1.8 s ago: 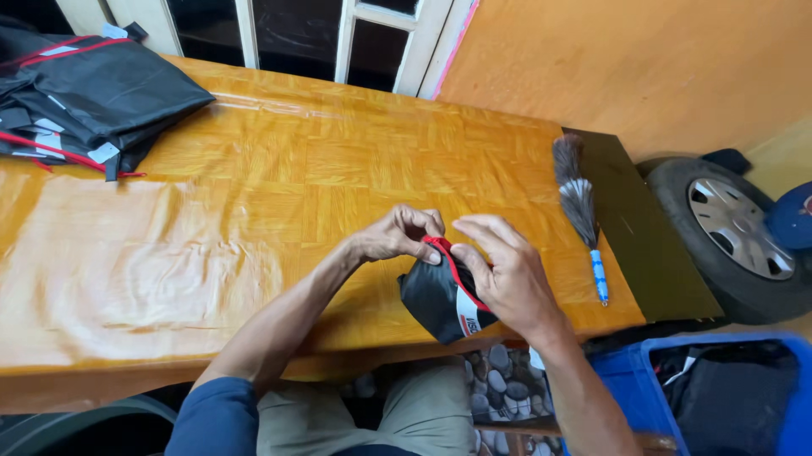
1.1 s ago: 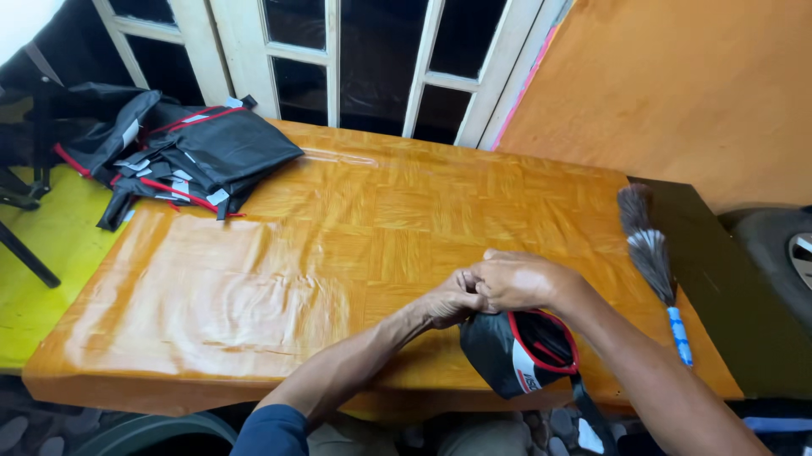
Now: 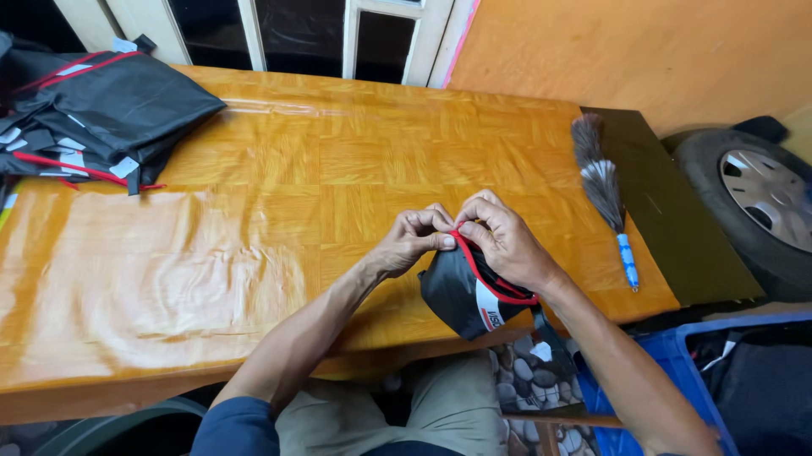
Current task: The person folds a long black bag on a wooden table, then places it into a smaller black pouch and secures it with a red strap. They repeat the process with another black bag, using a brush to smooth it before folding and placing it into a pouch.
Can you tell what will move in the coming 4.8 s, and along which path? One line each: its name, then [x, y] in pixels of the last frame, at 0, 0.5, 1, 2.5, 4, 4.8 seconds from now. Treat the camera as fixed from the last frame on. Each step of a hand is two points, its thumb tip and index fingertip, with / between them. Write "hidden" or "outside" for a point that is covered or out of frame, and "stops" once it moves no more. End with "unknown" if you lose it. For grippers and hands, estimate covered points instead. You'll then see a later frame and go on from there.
black zip pouch with red trim: [469, 290] [462, 283] [447, 272] [443, 272] [394, 289] [416, 250]
left hand: [457, 241]/[455, 236] [451, 231]/[453, 228] [445, 220]/[444, 221] [447, 225]/[452, 225] [404, 206]/[399, 203] [401, 212]/[392, 195]
right hand: [461, 224]/[456, 226] [470, 229]/[467, 230] [488, 234]/[484, 227] [471, 239]/[471, 246] [406, 226]/[419, 202] [414, 262]/[432, 225]

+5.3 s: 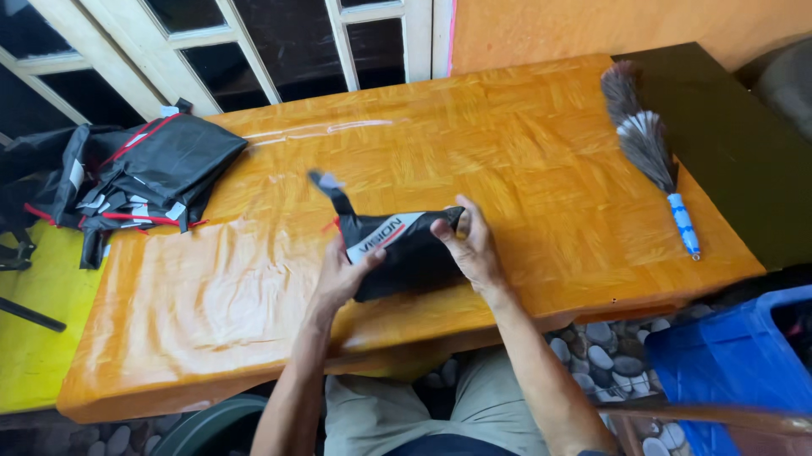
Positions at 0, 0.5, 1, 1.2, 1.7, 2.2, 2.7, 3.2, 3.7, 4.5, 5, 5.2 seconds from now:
black zip pouch with red trim: [403, 252] [416, 267] [406, 255] [404, 250] [409, 269] [403, 252] [394, 187] [397, 205] [393, 229] [394, 248] [392, 249] [386, 251]
left hand: [394, 248]/[382, 229] [425, 277]/[399, 253] [403, 227]/[381, 226] [401, 224]/[374, 221] [407, 229]/[378, 222] [385, 244]/[385, 226] [391, 172]/[378, 171] [396, 172]/[390, 188] [388, 193]/[382, 178] [404, 208]/[398, 191] [391, 194]/[372, 186] [388, 205]/[377, 181]
right hand: [434, 220]/[459, 198] [445, 217]/[447, 237] [415, 193]/[435, 228] [409, 201]/[425, 221] [395, 244]/[401, 229] [424, 172]/[441, 171] [397, 174]/[418, 158] [412, 164]/[424, 181] [384, 190]/[393, 175] [374, 189]/[403, 210] [384, 184]/[395, 179] [360, 210]/[380, 181]

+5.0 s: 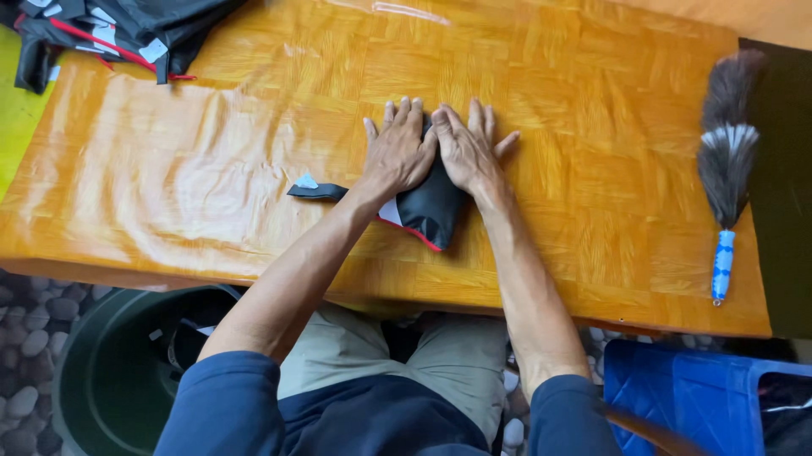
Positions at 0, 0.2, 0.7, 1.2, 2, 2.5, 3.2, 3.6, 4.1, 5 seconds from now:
black zip pouch with red trim: [424, 196] [420, 199] [420, 212] [426, 210] [234, 340] [52, 404] [155, 393] [154, 409] [184, 358] hidden
left hand: [441, 125]/[417, 103] [434, 138]/[427, 101] [434, 133]/[426, 101] [389, 150]/[367, 119] [269, 326]/[252, 283] [59, 389]/[62, 388] [164, 392]/[149, 406] [175, 404]/[147, 419] [238, 322]/[229, 314] [515, 387]/[541, 373]
right hand: [439, 110]/[447, 104] [401, 135]/[432, 103] [408, 152]/[442, 116] [438, 192]/[501, 165] [330, 305]/[337, 242] [100, 414]/[123, 362] [163, 392]/[183, 371] [162, 400]/[168, 385] [247, 354]/[246, 333] outside

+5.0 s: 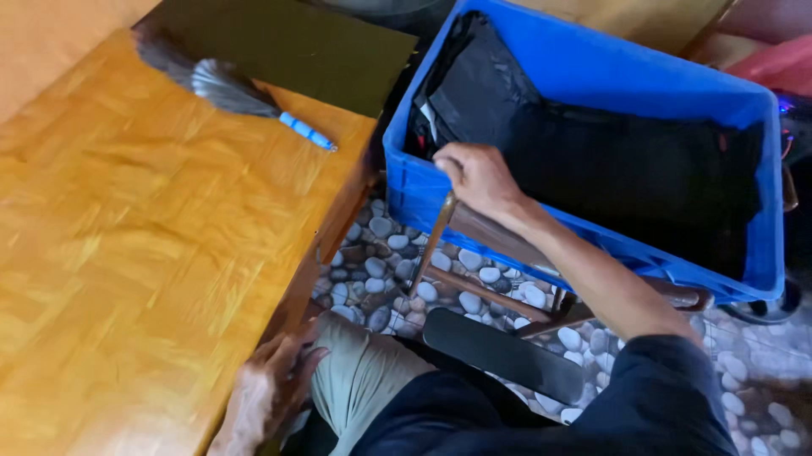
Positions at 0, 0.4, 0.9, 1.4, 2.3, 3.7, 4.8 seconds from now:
long folded black bag: [596, 152] [596, 139] [600, 147] [540, 132] [178, 240] [177, 291] outside
left hand: [323, 353]/[315, 326] [388, 298]/[385, 272] [444, 181]/[437, 164] [413, 124]/[404, 131] outside [318, 439]/[287, 420] outside
right hand: [439, 160]/[434, 163] [464, 142]/[481, 125] [502, 113]/[509, 114] [423, 191]/[429, 152] [364, 229]/[358, 235] [241, 226]/[272, 212] [187, 267]/[180, 242]

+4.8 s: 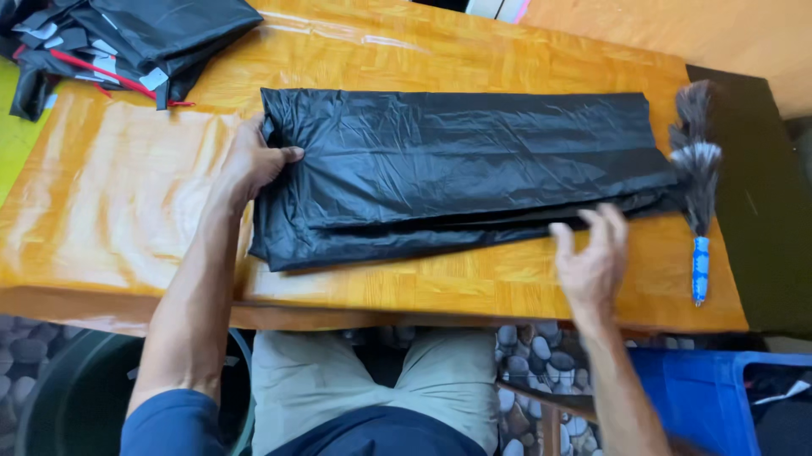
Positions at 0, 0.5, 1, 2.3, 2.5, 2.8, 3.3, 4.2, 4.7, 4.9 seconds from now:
long folded black bag: [463, 171] [443, 174] [457, 224] [559, 238] [559, 238] [559, 238] [518, 245] [493, 143] [484, 151] [461, 147]
feather duster with blue handle: [698, 184] [708, 187] [705, 205] [366, 214] [523, 210] [725, 248] [719, 238] stops
left hand: [314, 151]/[298, 120] [297, 152]/[295, 134] [282, 155]/[224, 76] [315, 267]/[313, 209] [317, 269]/[316, 210] [317, 270]/[315, 207] [279, 195]/[286, 181] outside [322, 38]/outside [304, 69]/[265, 23]
right hand: [558, 227]/[582, 215] [694, 253]/[705, 242] [697, 262]/[728, 241] [441, 320]/[418, 282] [562, 325]/[553, 285] [703, 340]/[708, 306] [591, 286]/[619, 238] [556, 259]/[577, 240] [556, 260]/[578, 241] [650, 249]/[657, 248]

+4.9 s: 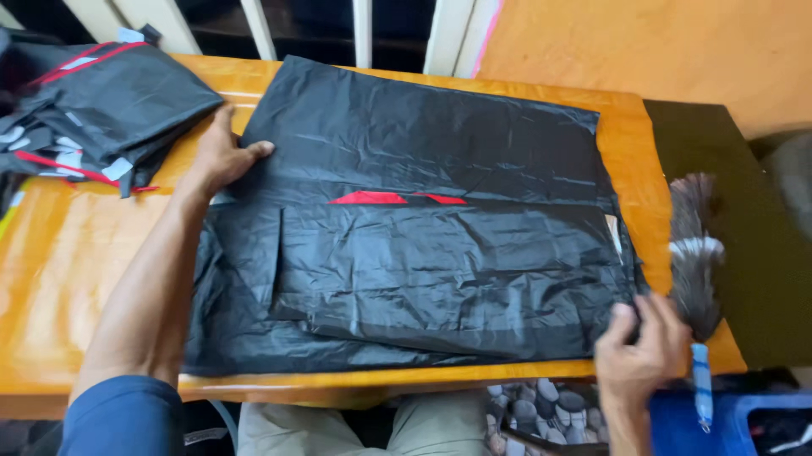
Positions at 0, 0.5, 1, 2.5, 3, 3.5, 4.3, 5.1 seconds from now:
long folded black bag: [419, 222] [406, 242] stops
feather duster with blue handle: [695, 281] [722, 261] [289, 185] [618, 290] [479, 299] [336, 351] [662, 237] [280, 309]
left hand: [271, 146]/[232, 107] [274, 180]/[259, 137] [324, 229]/[298, 194] [331, 231]/[300, 185] [319, 228]/[291, 183] [267, 166]/[296, 174] [271, 218]/[246, 182] [325, 346]/[305, 312]
right hand: [629, 302]/[637, 299] [723, 341]/[734, 352] [387, 256]/[356, 232] [624, 411]/[631, 372] [527, 435]/[521, 393] [458, 428]/[440, 392] [665, 342]/[680, 314] [419, 328]/[387, 316]

